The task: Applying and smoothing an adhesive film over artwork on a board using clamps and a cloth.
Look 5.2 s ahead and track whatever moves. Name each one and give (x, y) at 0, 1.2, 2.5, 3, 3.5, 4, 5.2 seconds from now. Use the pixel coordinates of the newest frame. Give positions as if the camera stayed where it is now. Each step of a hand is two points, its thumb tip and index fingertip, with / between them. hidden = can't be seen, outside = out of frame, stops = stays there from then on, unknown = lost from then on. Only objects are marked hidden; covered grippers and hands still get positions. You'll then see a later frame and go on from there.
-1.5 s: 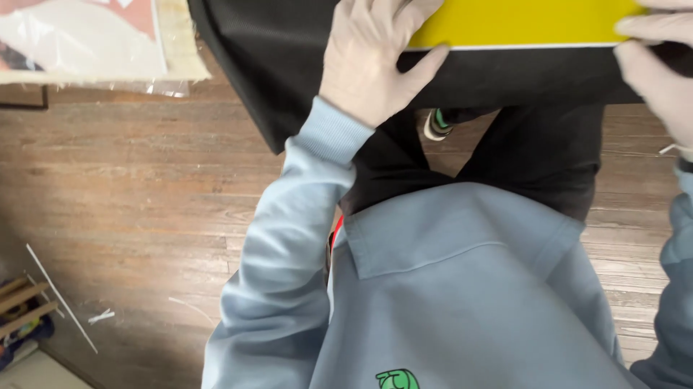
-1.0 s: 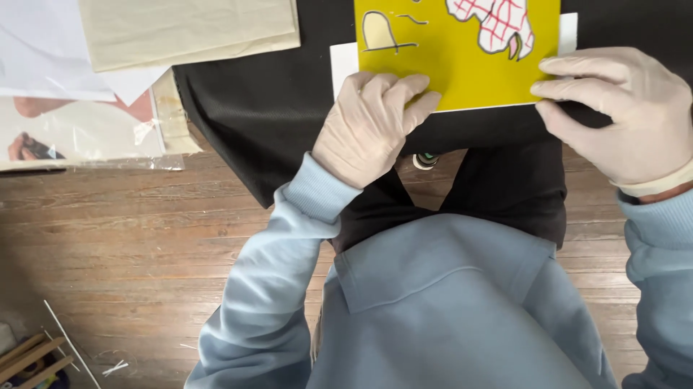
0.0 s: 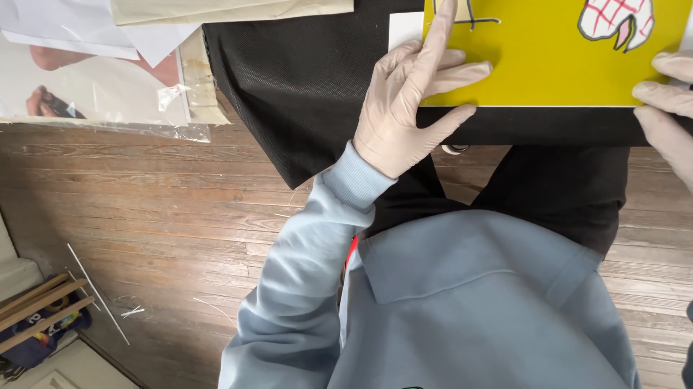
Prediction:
yellow artwork board: (547, 49) (555, 19) (552, 25) (535, 32) (523, 44) (522, 47) (486, 82)
left hand: (471, 106)/(449, 1) (492, 106)/(517, 73) (493, 109)/(517, 82) (488, 106)/(506, 78) (478, 108)/(497, 78) (466, 126)/(484, 80) (419, 129)/(437, 98)
right hand: (639, 107)/(644, 94) (636, 101)/(657, 89) (633, 101)/(660, 92) (622, 110)/(632, 107) (520, 122)/(525, 110) (520, 118)/(516, 115) (543, 125)/(545, 119)

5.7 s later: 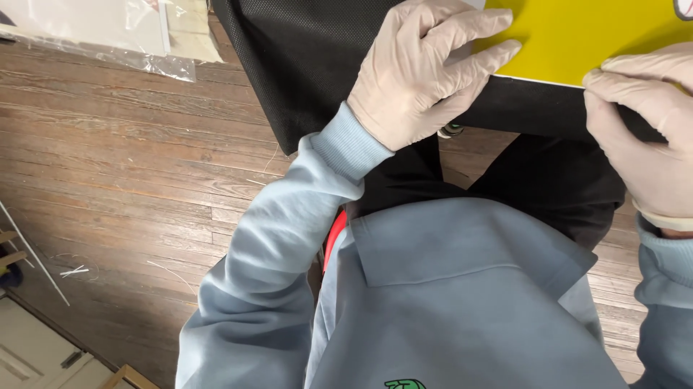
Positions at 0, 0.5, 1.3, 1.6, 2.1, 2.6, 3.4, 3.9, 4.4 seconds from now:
yellow artwork board: (574, 30) outside outside outside outside outside outside outside outside
left hand: (473, 63)/(516, 36) (518, 59)/(526, 18) (583, 33)/outside (582, 32)/outside (576, 29)/outside (556, 20)/outside outside outside outside
right hand: (601, 102)/(608, 93) (572, 93)/(580, 84) (583, 103)/(597, 86) outside outside outside (662, 142)/(674, 68) (653, 127)/(671, 50) (658, 120)/(673, 44)

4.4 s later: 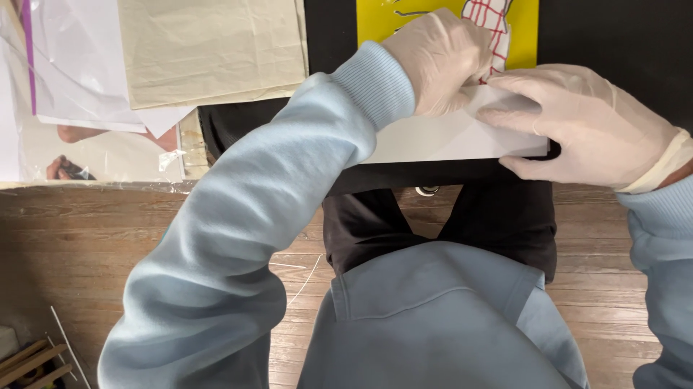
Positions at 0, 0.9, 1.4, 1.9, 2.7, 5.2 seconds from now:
yellow artwork board: (466, 13) (480, 24) (504, 43) (513, 46) (510, 57) (449, 33)
white card strip: (455, 128) (454, 125) (452, 130) (447, 129) (469, 121) (461, 127)
left hand: (456, 88)/(451, 71) (458, 73)/(471, 59) (462, 74)/(468, 61) (467, 75)/(475, 49) (461, 83)/(469, 71) (453, 146)/(450, 150)
right hand: (508, 160)/(490, 115) (509, 153)/(486, 112) (507, 155)/(484, 111) (509, 149)/(490, 107) (513, 159)/(504, 123) unknown

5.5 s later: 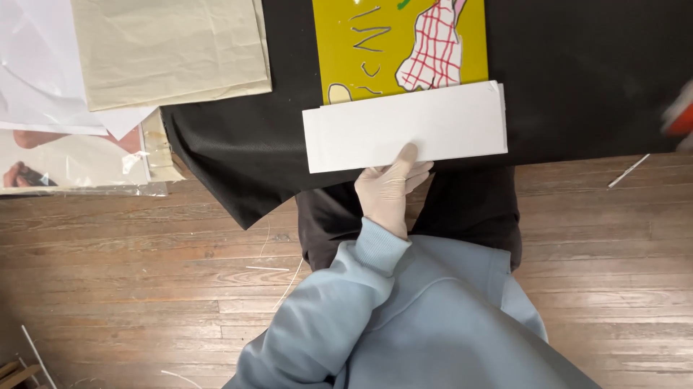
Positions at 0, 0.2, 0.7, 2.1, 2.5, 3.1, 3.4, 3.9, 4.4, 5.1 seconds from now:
yellow artwork board: (401, 45) (409, 45) (404, 46) (405, 55) (408, 32) (398, 44) (396, 50) (390, 55) (402, 66) hidden
white card strip: (405, 126) (411, 127) (410, 129) (411, 134) (413, 134) (404, 131) (368, 134) (363, 131) (409, 124) (421, 155)
orange spring clamp: (682, 117) (540, 253) (550, 264) (481, 171) (473, 190) stops
orange spring clamp: hidden hidden hidden hidden hidden (468, 122) (405, 148) (405, 149) (521, 253) (431, 283)
left hand: (410, 148)/(408, 149) (418, 148)/(415, 149) (416, 153)/(415, 150) (419, 156)/(418, 154) (419, 157)/(420, 155) (412, 153)/(412, 148) (410, 158)/(411, 152) (332, 151)/(343, 152) (339, 138)/(345, 138) (350, 148)/(355, 150)
right hand: (657, 250)/(648, 228) (545, 288)/(552, 259) (518, 285)/(523, 271) (466, 195)/(459, 196) unknown

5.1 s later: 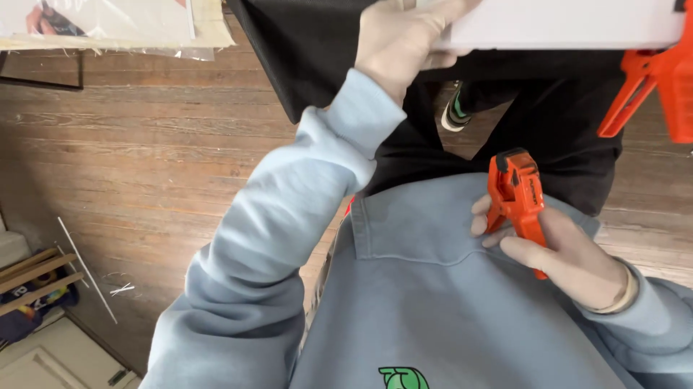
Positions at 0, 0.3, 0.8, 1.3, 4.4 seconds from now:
white card strip: (563, 22) (578, 19) (572, 15) (520, 14) (465, 57)
orange spring clamp: (518, 203) (517, 209) (535, 191) (572, 87) (534, 51)
left hand: outside/(460, 14) outside outside/(459, 0) (443, 25)/(440, 31) (436, 76)/(415, 52)
right hand: (507, 245)/(481, 208) (508, 251)/(481, 216) (518, 238)/(495, 198) (570, 121)/(572, 46) (536, 77)/(538, 60)

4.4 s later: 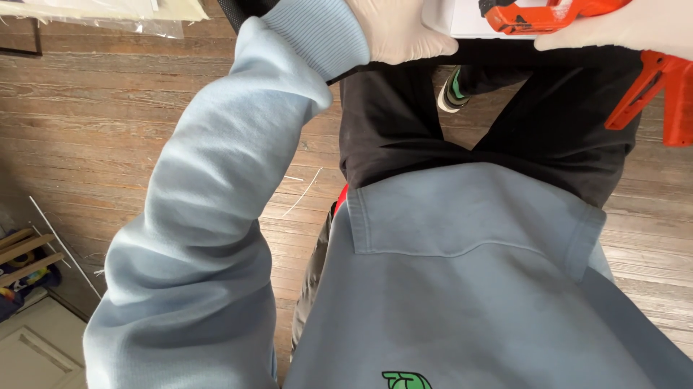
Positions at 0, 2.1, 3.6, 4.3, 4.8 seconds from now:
white card strip: (471, 19) (471, 11) (504, 23) (511, 29) outside
orange spring clamp: (547, 15) hidden (576, 30) (589, 38) (645, 159)
left hand: (439, 41)/(417, 12) (431, 31)/(414, 17) (472, 76)/outside (484, 68)/outside (495, 28)/outside

